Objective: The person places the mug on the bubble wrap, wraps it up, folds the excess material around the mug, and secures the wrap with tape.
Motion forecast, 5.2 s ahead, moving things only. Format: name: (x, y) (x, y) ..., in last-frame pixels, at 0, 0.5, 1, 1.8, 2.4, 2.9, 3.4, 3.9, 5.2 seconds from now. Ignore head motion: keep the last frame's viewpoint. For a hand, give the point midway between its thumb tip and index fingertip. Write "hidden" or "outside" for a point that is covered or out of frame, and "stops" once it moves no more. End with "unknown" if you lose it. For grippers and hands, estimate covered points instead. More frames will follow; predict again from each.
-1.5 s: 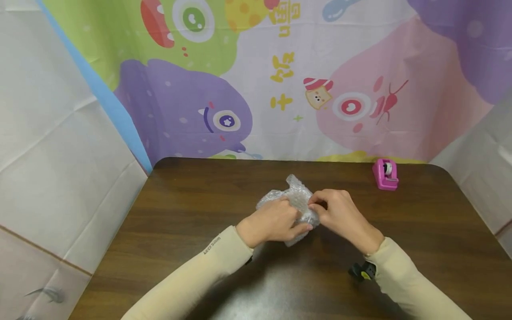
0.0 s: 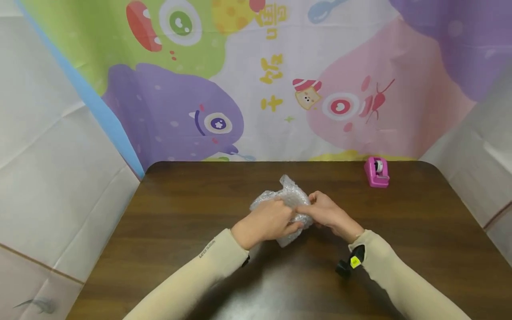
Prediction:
bubble-wrapped mug: (286, 205) (285, 205) (284, 204) (280, 204) (279, 206) (289, 210) (296, 213) (293, 210) (291, 216)
left hand: (289, 223) (291, 222) (292, 221) (303, 213) (301, 210) (294, 222) (293, 229) (307, 221) (273, 216)
right hand: (297, 204) (297, 204) (296, 202) (286, 179) (275, 189) (291, 196) (298, 200) (277, 189) (297, 202)

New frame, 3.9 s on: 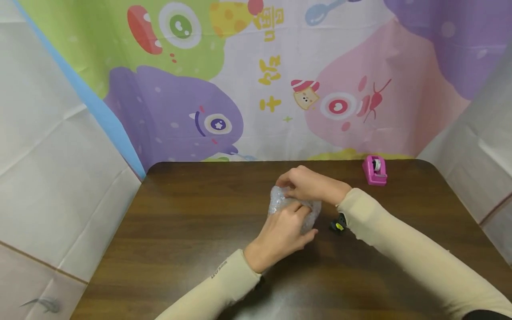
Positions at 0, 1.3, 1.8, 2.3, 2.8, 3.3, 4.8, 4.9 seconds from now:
left hand: (307, 219) (273, 215) (291, 219) (284, 221) stops
right hand: (277, 189) (296, 201) (290, 189) (298, 195) (303, 205) (302, 205) (351, 185) (354, 181)

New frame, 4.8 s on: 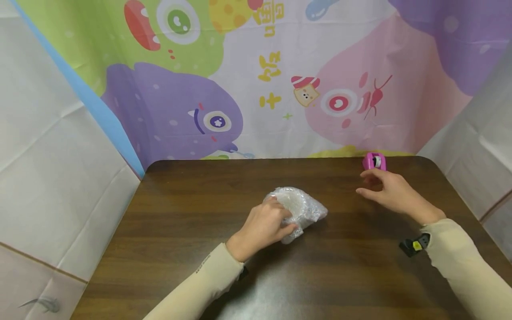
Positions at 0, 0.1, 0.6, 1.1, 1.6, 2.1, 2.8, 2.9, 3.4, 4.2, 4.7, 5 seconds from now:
right hand: (351, 182) (354, 178) (373, 169) (376, 170) (368, 172) (366, 175) (363, 173) (363, 172) (370, 166) stops

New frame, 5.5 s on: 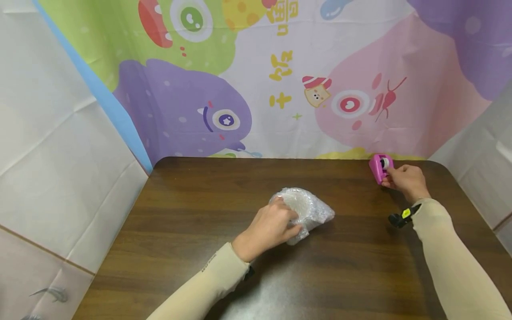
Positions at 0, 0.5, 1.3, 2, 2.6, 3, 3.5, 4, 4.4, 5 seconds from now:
right hand: (378, 172) (379, 172) (382, 172) (380, 172) (384, 177) (381, 182) (379, 188) (386, 184) (383, 178) (378, 176)

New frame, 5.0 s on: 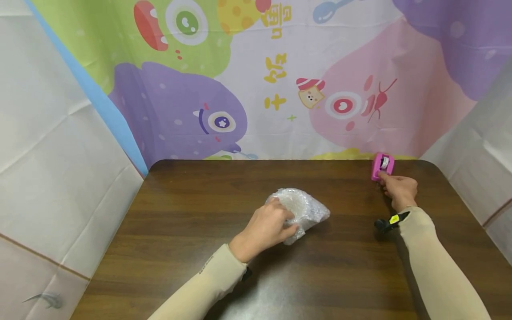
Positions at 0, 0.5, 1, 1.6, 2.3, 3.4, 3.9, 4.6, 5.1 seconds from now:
strip of clear tape: (378, 185) (379, 187) (379, 188) (380, 187) (373, 189) (344, 189) (331, 194) (313, 215) (308, 220)
right hand: (371, 175) (372, 176) (373, 177) (374, 180) (367, 178) (338, 180) (325, 186) (307, 207) (303, 211)

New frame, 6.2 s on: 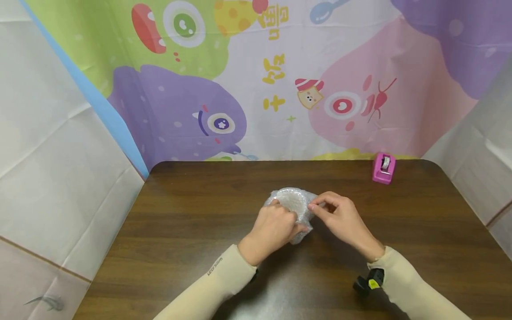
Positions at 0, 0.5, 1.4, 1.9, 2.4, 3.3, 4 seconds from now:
left hand: (293, 225) (295, 222) (294, 221) (295, 221) (301, 214) (300, 210) (304, 215)
right hand: (305, 204) (304, 201) (300, 200) (300, 200) (299, 196) stops

